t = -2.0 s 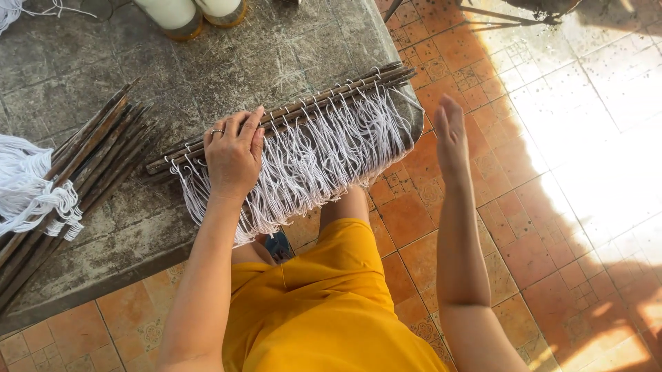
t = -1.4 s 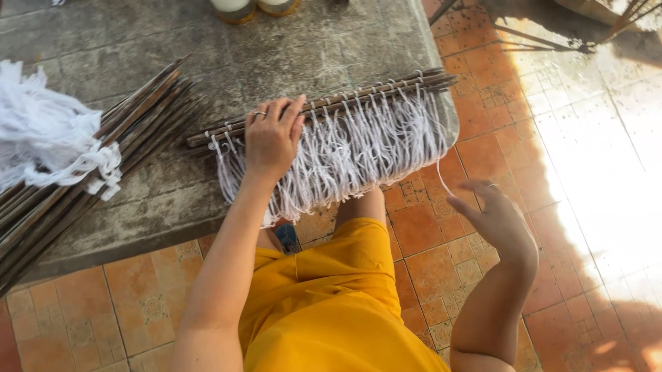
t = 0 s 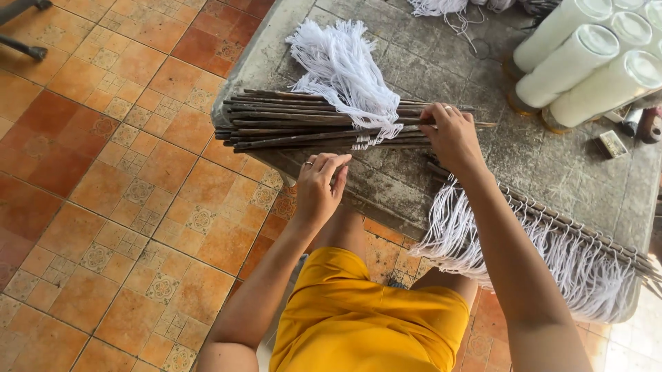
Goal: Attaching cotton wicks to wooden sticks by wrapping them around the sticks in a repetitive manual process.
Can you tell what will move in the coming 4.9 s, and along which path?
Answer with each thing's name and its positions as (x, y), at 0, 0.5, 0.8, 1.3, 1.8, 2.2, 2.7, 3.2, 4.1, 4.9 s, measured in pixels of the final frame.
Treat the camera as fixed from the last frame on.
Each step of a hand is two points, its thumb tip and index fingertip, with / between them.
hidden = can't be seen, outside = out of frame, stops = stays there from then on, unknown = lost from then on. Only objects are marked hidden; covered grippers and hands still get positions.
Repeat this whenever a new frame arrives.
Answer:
dark wooden stick with white cotton wicks: hidden (352, 202) (364, 195) (367, 206) (364, 221) (342, 229) (313, 271) (330, 273) (389, 189) (398, 146)
light brown wooden stick with white cotton wicks: (367, 121) (368, 98) (429, 106) (418, 126) (469, 122) (490, 106) (396, 116) (329, 122) (349, 127) (349, 127)
left hand: (346, 169)/(350, 161) (393, 182)/(391, 160) (372, 181)/(376, 173) (371, 181)/(373, 168) (366, 184)/(370, 176) (322, 248)/(318, 210) (284, 283)/(294, 267) (287, 288)/(297, 265) (385, 199)/(384, 194) (411, 266)/(425, 253)
right hand: (421, 129)/(424, 119) (491, 195)/(491, 177) (476, 209)/(474, 197) (403, 229)/(406, 214) (441, 197)/(436, 200) (489, 160)/(468, 177) (469, 35)/(468, 35) (408, 140)/(410, 116) (515, 282)/(499, 265) (469, 242)/(472, 231)

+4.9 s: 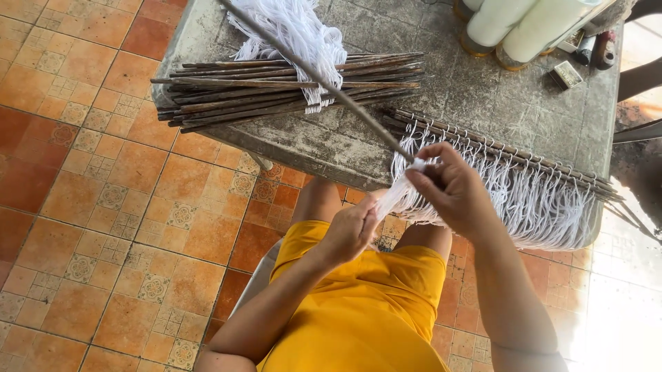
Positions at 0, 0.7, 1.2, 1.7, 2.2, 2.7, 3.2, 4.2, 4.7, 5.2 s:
dark wooden stick with white cotton wicks: (331, 91) (318, 100) (326, 104) (317, 120) (320, 120) (326, 127) (336, 135) (386, 171) (357, 119) (338, 115)
left hand: (370, 217)/(383, 203) (413, 195)/(413, 178) (400, 185)/(399, 184) (397, 182)/(406, 203) (405, 199)/(400, 184) (406, 191)/(414, 188) (392, 178)/(390, 152) (290, 129)/(286, 100) (343, 239)/(330, 250) (412, 204)/(418, 209)
right hand: (415, 180)/(417, 168) (418, 194)/(418, 184) (424, 195)/(422, 188) (423, 203)/(419, 199) (429, 204)/(424, 201) (431, 208)/(426, 201) (436, 213)/(432, 210) (479, 247)/(473, 243) (458, 225)/(455, 221) (441, 218)/(437, 207)

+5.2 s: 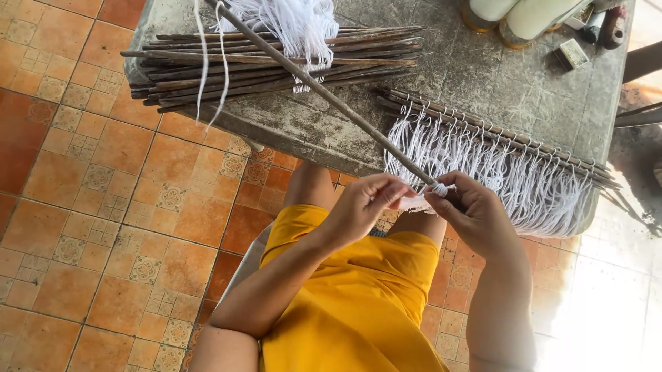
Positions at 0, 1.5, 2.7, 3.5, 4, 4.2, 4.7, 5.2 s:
dark wooden stick with white cotton wicks: (326, 94) (332, 96) (320, 102) (333, 124) (364, 94) (329, 98) stops
left hand: (403, 192)/(410, 198) (409, 206)/(410, 204) (379, 173)/(386, 174) (262, 106)/(269, 105) (264, 178)/(261, 173) (364, 195)/(368, 192) (401, 192)/(404, 186) (397, 190)/(399, 192)
right hand: (433, 206)/(430, 195) (425, 202)/(425, 194) (421, 206)/(419, 198) (437, 220)/(440, 208) (447, 202)/(447, 194) (431, 205)/(426, 194) (430, 208)/(427, 196) (417, 205)/(416, 198)

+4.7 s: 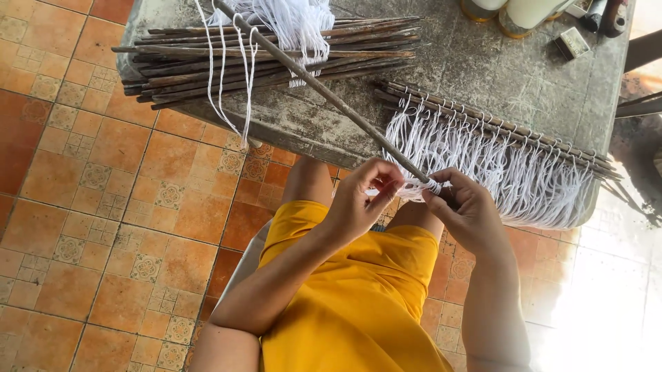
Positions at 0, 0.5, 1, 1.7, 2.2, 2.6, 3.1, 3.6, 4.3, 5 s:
dark wooden stick with white cotton wicks: (326, 93) (321, 96) (312, 105) (314, 95) (292, 101) (307, 103) (326, 98) (292, 109) (323, 92) (297, 101)
left hand: (399, 187)/(402, 180) (395, 184)/(397, 187) (258, 102)/(270, 102) (402, 194)/(404, 186) (325, 144)/(333, 147) (263, 114)/(254, 102) (391, 190)/(394, 190) (274, 117)/(282, 109) (312, 212)/(319, 209) (386, 201)/(384, 183)
right hand: (428, 202)/(426, 189) (415, 199)/(414, 192) (429, 214)/(432, 213) (422, 205)/(421, 193) (412, 206)/(408, 202) (414, 209)/(415, 200) (410, 200)/(409, 189) (413, 214)/(413, 204) (416, 192)/(415, 188) (401, 200)/(401, 194)

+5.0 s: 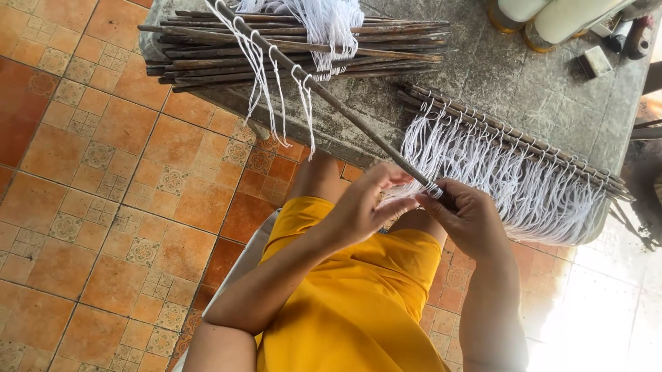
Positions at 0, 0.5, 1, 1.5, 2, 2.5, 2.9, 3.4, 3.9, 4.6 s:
dark wooden stick with white cotton wicks: (326, 95) (320, 97) (299, 101) (311, 99) (299, 103) (322, 104) (328, 103) (317, 111) (322, 106) (340, 84)
left hand: (410, 204)/(408, 186) (403, 192)/(402, 219) (393, 189)/(381, 149) (365, 184)/(407, 189) (383, 179)/(387, 190) (345, 148)/(336, 136) (362, 161)/(351, 145) (366, 156)/(348, 118) (330, 138)/(341, 132) (313, 219)/(312, 220)
right hand: (422, 203)/(422, 198) (417, 199)/(415, 196) (413, 204)/(411, 199) (422, 202)/(419, 197) (421, 207)/(421, 203) (425, 205)/(427, 203) (427, 203)/(429, 200) (425, 207)/(425, 204) (428, 212)/(431, 206) (439, 195)/(440, 186)

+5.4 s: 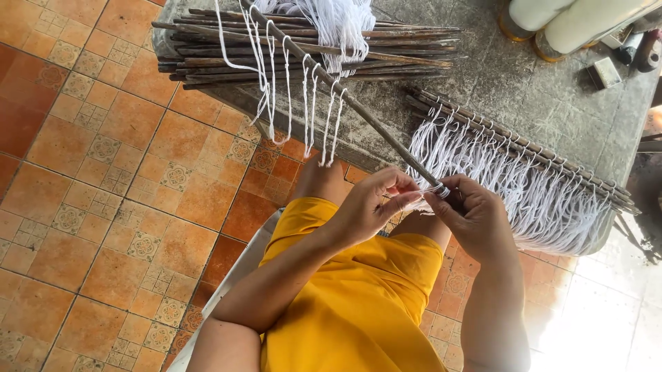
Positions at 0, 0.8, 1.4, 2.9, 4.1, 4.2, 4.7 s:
dark wooden stick with white cotton wicks: (343, 94) (336, 101) (335, 99) (336, 100) (317, 102) (318, 99) (331, 71)
left hand: (416, 195)/(418, 193) (347, 148)/(342, 134) (348, 143)/(357, 139) (358, 149)/(364, 150) (393, 182)/(396, 185) (386, 178)/(391, 180) (368, 219)/(369, 206)
right hand: (430, 202)/(432, 196) (428, 204)/(431, 189) (425, 205)/(426, 195) (434, 200)/(436, 192) (422, 205)/(425, 196) (424, 205)/(427, 196) (505, 174)/(490, 163)

